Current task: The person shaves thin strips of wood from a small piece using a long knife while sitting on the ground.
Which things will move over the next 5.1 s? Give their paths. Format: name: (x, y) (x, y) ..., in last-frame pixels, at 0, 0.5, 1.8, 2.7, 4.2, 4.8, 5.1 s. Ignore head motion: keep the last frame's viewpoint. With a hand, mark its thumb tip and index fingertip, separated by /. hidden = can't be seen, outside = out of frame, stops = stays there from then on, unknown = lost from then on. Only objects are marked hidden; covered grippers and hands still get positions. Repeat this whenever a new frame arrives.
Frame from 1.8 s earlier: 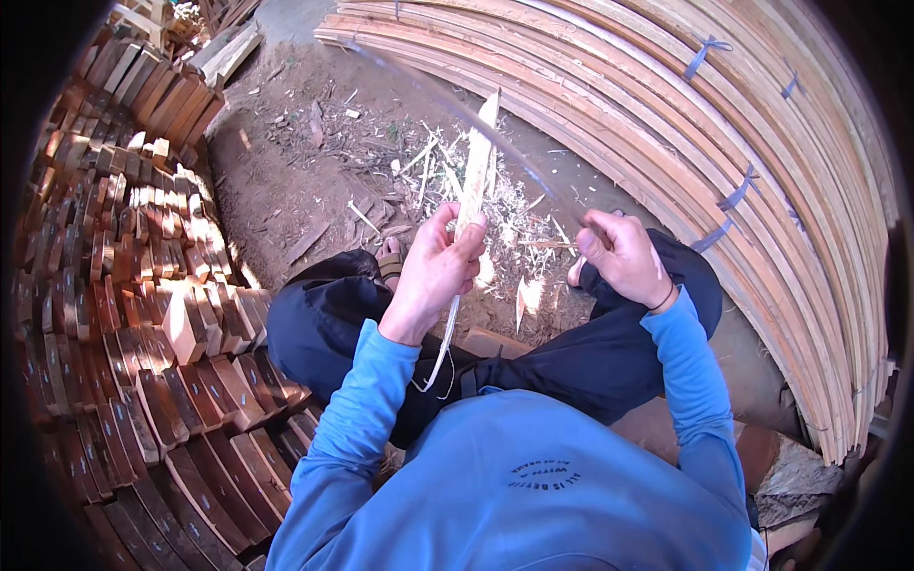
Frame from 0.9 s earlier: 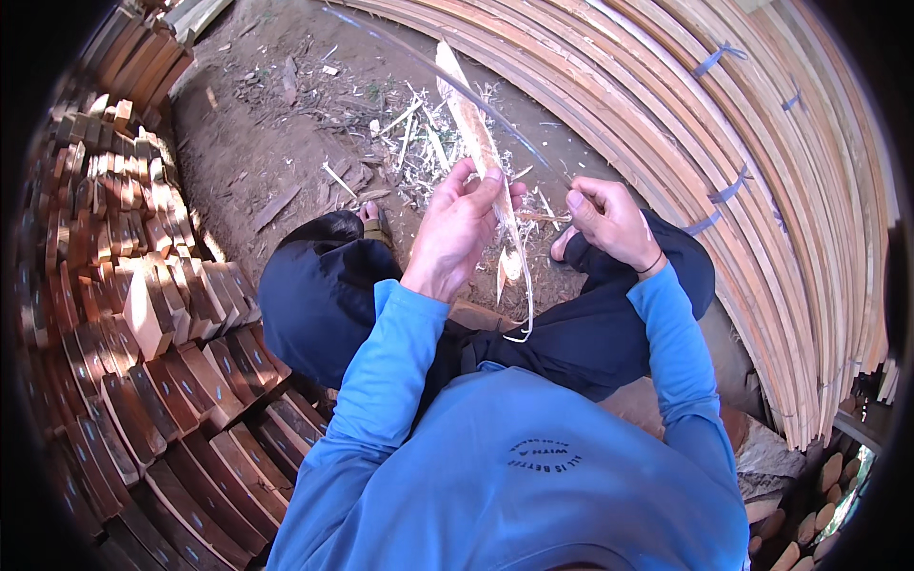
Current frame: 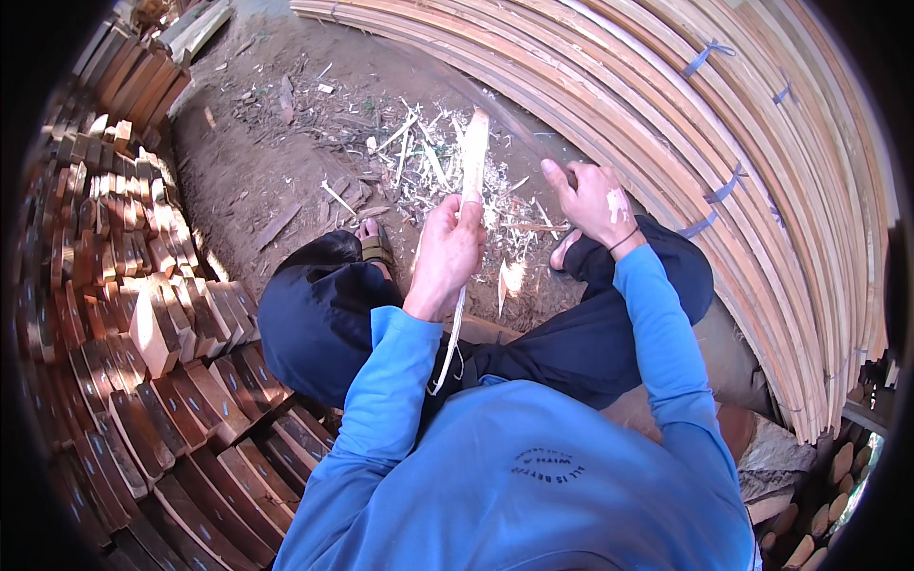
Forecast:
long knife with wooden handle: (503, 120) (527, 84) (490, 94) (540, 112) (469, 182) (401, 171) (387, 182)
pale pointed piece of wood: (473, 186) (477, 166) (430, 138) (435, 149) (400, 176) (319, 166) (335, 198)
left hand: (471, 189)/(473, 213) (475, 192)/(479, 207) (451, 167)/(455, 163) (298, 198)/(261, 159) (402, 181)/(391, 188) (314, 175)/(306, 181) (330, 207)/(325, 207)
right hand: (545, 167)/(573, 187) (563, 146)/(580, 185) (506, 177)/(527, 194) (552, 180)/(553, 188) (488, 218)/(491, 227) (425, 207)/(437, 222) (408, 207)/(425, 214)

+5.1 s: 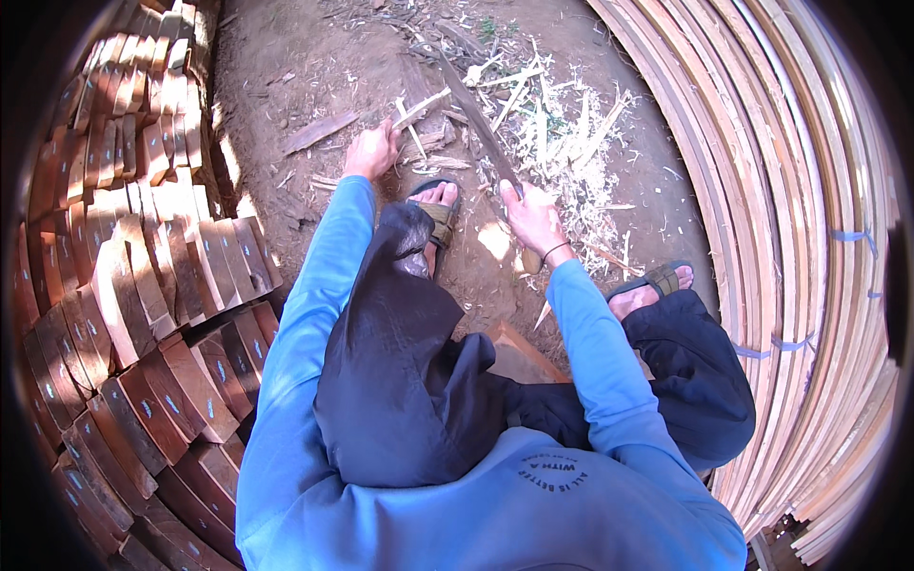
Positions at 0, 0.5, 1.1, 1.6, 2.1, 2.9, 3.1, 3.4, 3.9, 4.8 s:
long knife with wooden handle: (486, 138) (453, 130) (449, 117) (474, 77) (481, 62) (453, 69) (458, 71) (455, 61) (473, 65) (452, 127)
pale pointed piece of wood: (406, 120) (388, 116) (387, 116) (388, 119) (386, 123) (390, 123) stops
left hand: (396, 131)/(389, 125) (374, 133)/(375, 123) (371, 134)/(373, 123) (374, 136)/(374, 125) (376, 135)/(373, 126) (378, 136)/(378, 130) (380, 136)/(380, 130) (382, 138)/(379, 134) (383, 139)/(383, 132) (390, 132)/(383, 138)
right hand: (502, 184)/(513, 195) (473, 180)/(492, 185) (467, 160)/(479, 162) (472, 134)/(482, 143) (470, 106)/(479, 123) (473, 125)/(485, 138) (473, 147)/(482, 155) (465, 122)/(474, 138) (473, 135)/(482, 146) (478, 167)/(493, 180)

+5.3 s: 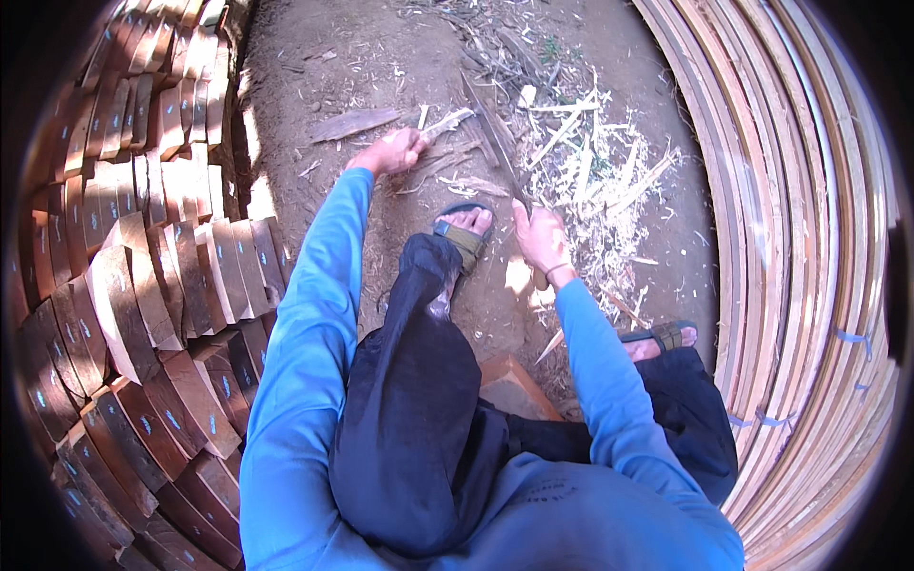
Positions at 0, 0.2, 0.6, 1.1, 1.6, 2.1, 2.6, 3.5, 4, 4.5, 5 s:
long knife with wooden handle: (497, 150) (532, 108) (516, 167) (680, 203) (834, 385) (827, 392) (816, 335) (815, 297) (818, 295) (830, 434) (825, 412)
pale pointed piece of wood: (431, 133) (436, 135) (420, 117) (591, 69) hidden (834, 308) (761, 216) (728, 206) (763, 274) (763, 406) (727, 420)
left hand: (426, 140)/(414, 145) (430, 142)/(417, 149) (410, 144)/(399, 153) (572, 85)/(575, 100) unknown
right hand: (515, 199)/(525, 212) (528, 174)/(531, 189) (521, 244)/(521, 252) (661, 292)/(660, 298) (778, 408)/(760, 419) (772, 423)/(753, 431) (747, 419)/(724, 406) (751, 386)/(722, 380) (764, 344)/(729, 350) (800, 422)/(781, 431) (779, 422)/(769, 414)

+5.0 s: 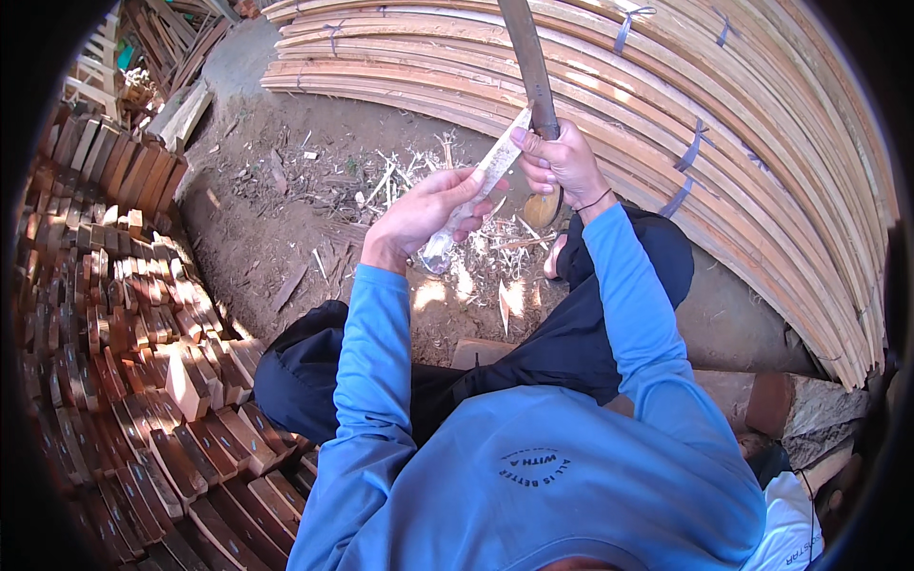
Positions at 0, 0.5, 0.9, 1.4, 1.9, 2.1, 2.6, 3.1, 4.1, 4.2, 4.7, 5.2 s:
long knife with wooden handle: (534, 74) (463, 93) (458, 156) (450, 165) (456, 123) (449, 123) (436, 164) (447, 110) (462, 98) (461, 95) (443, 120) (434, 153)
pale pointed piece of wood: (481, 183) (407, 147) (422, 169) (416, 169) (437, 170) (407, 165) (400, 169) (404, 160) (410, 163) (401, 162) (415, 169) (406, 169)
left hand: (464, 154)/(499, 191) (417, 159)/(416, 167) (424, 173)/(422, 187) (422, 176)/(418, 191) (433, 181)/(427, 192) (412, 176)/(408, 190) (405, 175)/(403, 191) (408, 170)/(405, 185) (413, 180)/(409, 192) (408, 180)/(404, 192) (415, 193)/(408, 197) (409, 195)/(405, 197)
right hand: (513, 129)/(520, 139) (518, 160)/(542, 157) (514, 197)/(557, 194) (514, 200)/(552, 214) (493, 156)/(532, 174) (491, 167)/(529, 175) (488, 196)/(527, 196) (510, 162)/(545, 185) (493, 141)/(526, 164) (491, 143)/(525, 167) (497, 169)/(531, 187) (492, 190)/(528, 205)

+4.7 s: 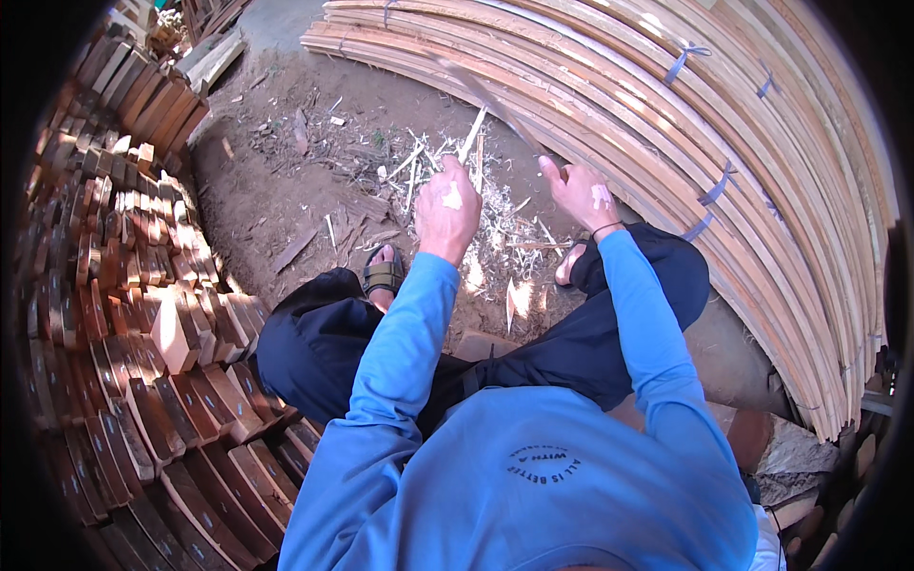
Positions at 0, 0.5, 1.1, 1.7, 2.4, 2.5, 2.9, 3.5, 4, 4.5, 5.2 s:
long knife with wooden handle: (497, 110) (483, 140) (481, 143) (532, 80) (533, 92) (514, 105) (491, 132) (495, 140) (513, 109) (492, 130) (489, 128)
right hand: (542, 168)/(567, 193) (535, 187)/(563, 209) (537, 191)/(563, 214) (557, 134)/(577, 173) (554, 143)/(574, 182) (548, 158)/(572, 194) (526, 174)/(554, 201) (527, 175)/(558, 205) (534, 154)/(556, 181) (538, 177)/(561, 202) (534, 172)/(560, 195)

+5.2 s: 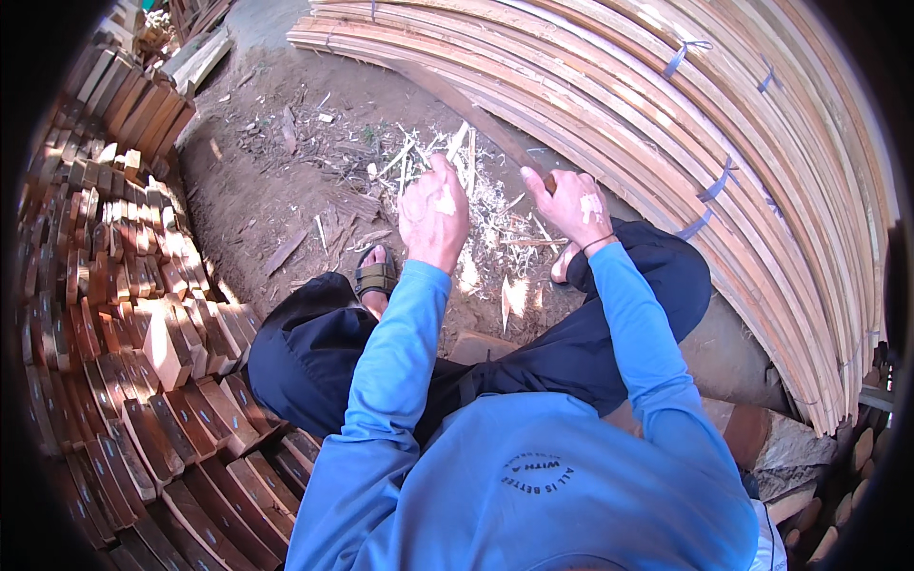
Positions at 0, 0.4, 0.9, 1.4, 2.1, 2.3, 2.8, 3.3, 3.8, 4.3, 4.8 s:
long knife with wooden handle: (483, 123) (486, 127) (467, 118) (462, 136) (472, 119) (470, 121) (494, 94) (475, 104) (471, 141) (499, 85) (464, 131)
pale pointed piece of wood: (453, 148) (444, 146) (439, 145) (433, 144) (445, 139) (460, 148) (454, 144) (464, 151) (451, 146) (438, 131) (460, 152)
left hand: (447, 176)/(442, 175) (443, 167)/(434, 176) (442, 167)/(434, 174) (433, 168)/(426, 177) (446, 161)/(436, 172) (457, 168)/(446, 179) (454, 169)/(444, 178) (461, 168)/(448, 177) (455, 159)/(451, 176) (446, 149)/(441, 171) (461, 163)/(453, 181)
right hand: (531, 169)/(558, 193) (536, 178)/(563, 206) (512, 166)/(540, 188) (514, 183)/(543, 207) (522, 176)/(549, 204) (515, 179)/(545, 199) (529, 150)/(549, 184) (522, 157)/(549, 177) (530, 196)/(561, 214) (538, 153)/(559, 183) (510, 177)/(542, 195)

